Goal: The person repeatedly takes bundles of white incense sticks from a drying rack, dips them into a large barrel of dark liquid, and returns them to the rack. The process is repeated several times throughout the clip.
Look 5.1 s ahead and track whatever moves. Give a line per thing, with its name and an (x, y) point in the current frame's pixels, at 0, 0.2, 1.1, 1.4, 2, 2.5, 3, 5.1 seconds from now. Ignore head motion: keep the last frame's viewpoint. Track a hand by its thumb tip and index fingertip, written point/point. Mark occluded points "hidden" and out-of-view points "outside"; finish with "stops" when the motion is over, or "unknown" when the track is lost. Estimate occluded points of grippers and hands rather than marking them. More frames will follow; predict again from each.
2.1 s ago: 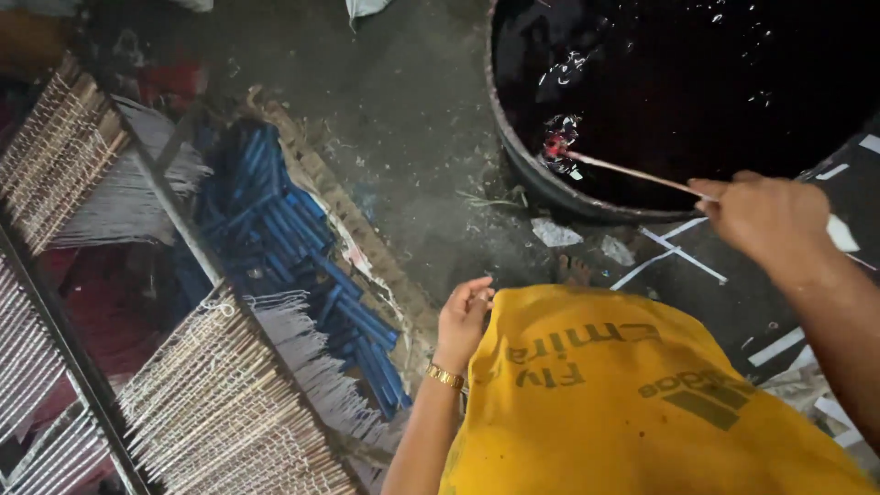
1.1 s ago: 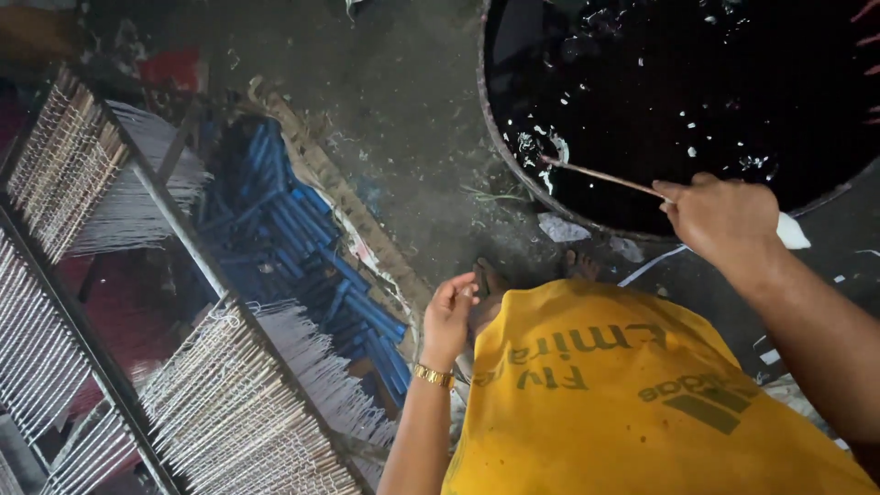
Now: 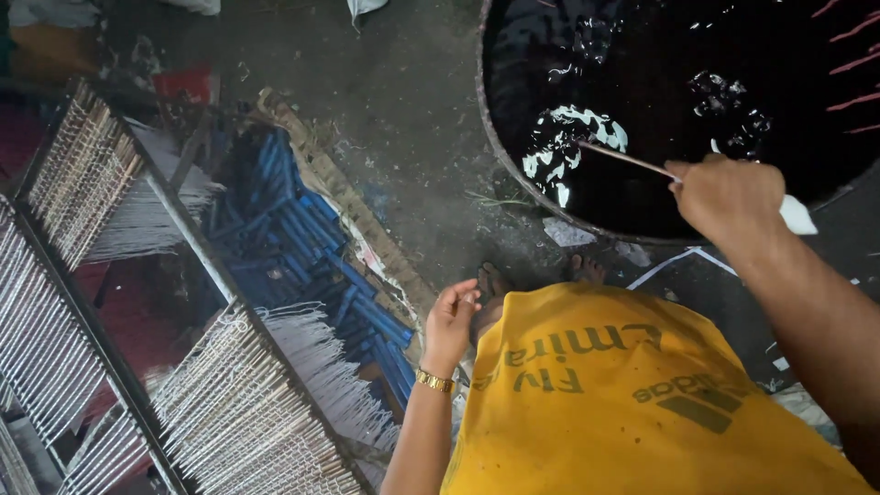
wooden stirring stick with pink tip: (643, 165) (613, 159) (603, 161) (601, 164) (599, 168) (588, 169) (587, 170) (695, 112)
left hand: (468, 294)/(475, 284) (465, 296)/(473, 285) (467, 294)/(473, 283) (465, 293)/(472, 283) (469, 255)/(476, 243) (476, 119)/(491, 112) (495, 104)/(494, 103) (536, 135)/(553, 146)
right hand: (675, 184)/(665, 168) (654, 181)/(646, 163) (647, 187)/(638, 169) (647, 191)/(638, 169) (648, 197)/(640, 175) (645, 208)/(636, 185) (648, 207)/(638, 184) (768, 195)/(763, 161)

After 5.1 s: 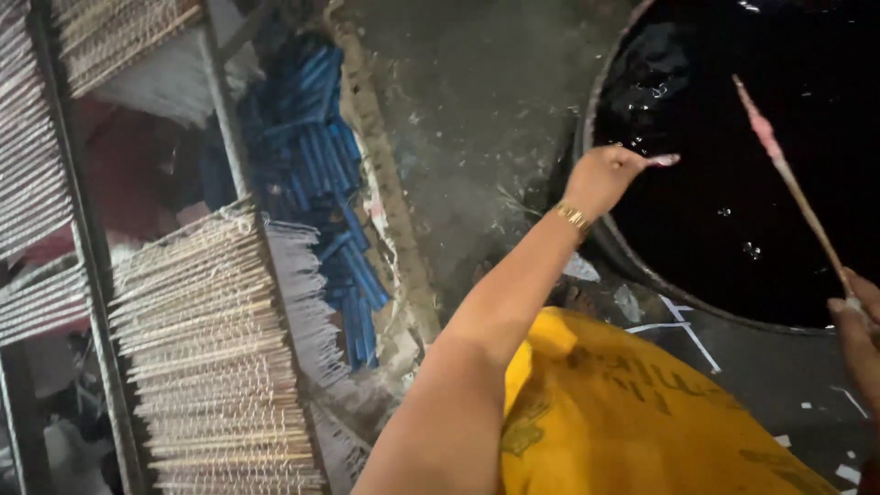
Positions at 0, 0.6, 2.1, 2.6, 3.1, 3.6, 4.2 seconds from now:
wooden stirring stick with pink tip: (800, 199) (771, 194) hidden (126, 424) (118, 382) (90, 347) (81, 337)
bunch of three wooden rods with hanging strings: (137, 52) (137, 52) (137, 52) (137, 52) (137, 52) (137, 52) (137, 74)
small pink scrap: (663, 161) (510, 189) hidden hidden hidden hidden hidden
left hand: (640, 158)/(649, 176) (516, 195)/(500, 206) (174, 422)/(184, 410) (188, 365)/(191, 364) (171, 318)/(179, 321) (146, 291)/(157, 290) (136, 279)/(148, 276)
right hand: (837, 302)/(843, 270) (812, 286)/(818, 255) (239, 311)/(242, 310) (180, 74)/(179, 66) (194, 36)/(183, 22) (171, 40)/(175, 25) (180, 45)/(187, 41)

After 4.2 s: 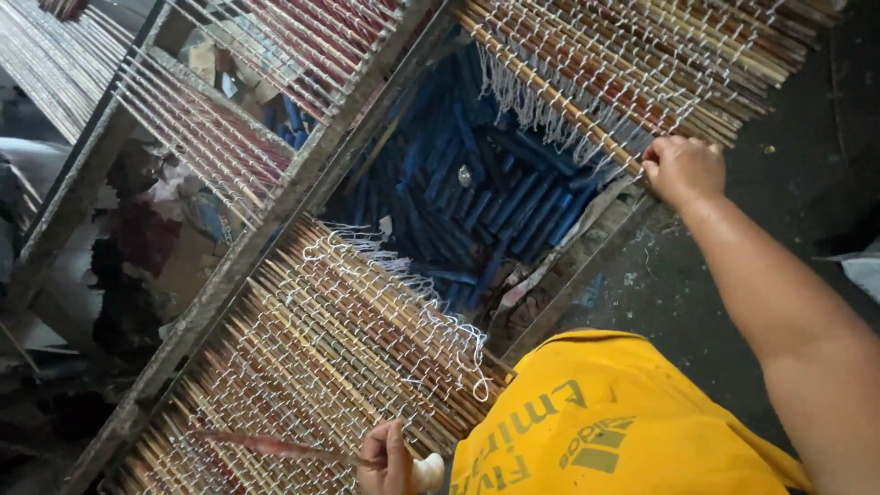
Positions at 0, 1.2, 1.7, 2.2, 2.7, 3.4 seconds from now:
wooden stirring stick with pink tip: (303, 451) (297, 469) (292, 487) outside outside outside
bunch of three wooden rods with hanging strings: (557, 91) (554, 87) (537, 207) outside outside outside
left hand: (394, 427)/(405, 432) (382, 447)/(395, 461) outside outside outside outside
right hand: (643, 162)/(650, 160) (604, 162)/(615, 160) (666, 352)/(671, 340) outside outside outside

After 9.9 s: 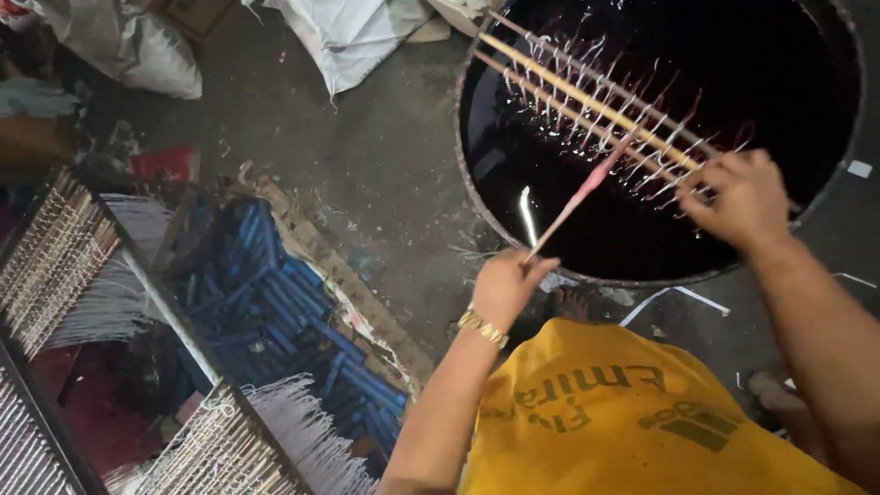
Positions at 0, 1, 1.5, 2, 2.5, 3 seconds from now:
wooden stirring stick with pink tip: (573, 203) (432, 315) (432, 324) (428, 326) (449, 275) (612, 196)
bunch of three wooden rods with hanging strings: (602, 110) (606, 101) (613, 100) (611, 101) (623, 86) outside
left hand: (556, 264)/(536, 273) (446, 358)/(452, 360) (447, 366)/(452, 369) (443, 371)/(451, 374) (454, 318)/(462, 322) (548, 268)/(555, 245)
right hand: (682, 194)/(690, 186) (684, 185)/(688, 177) (690, 185)/(694, 177) (681, 182)/(686, 174) (727, 158)/(722, 151) outside

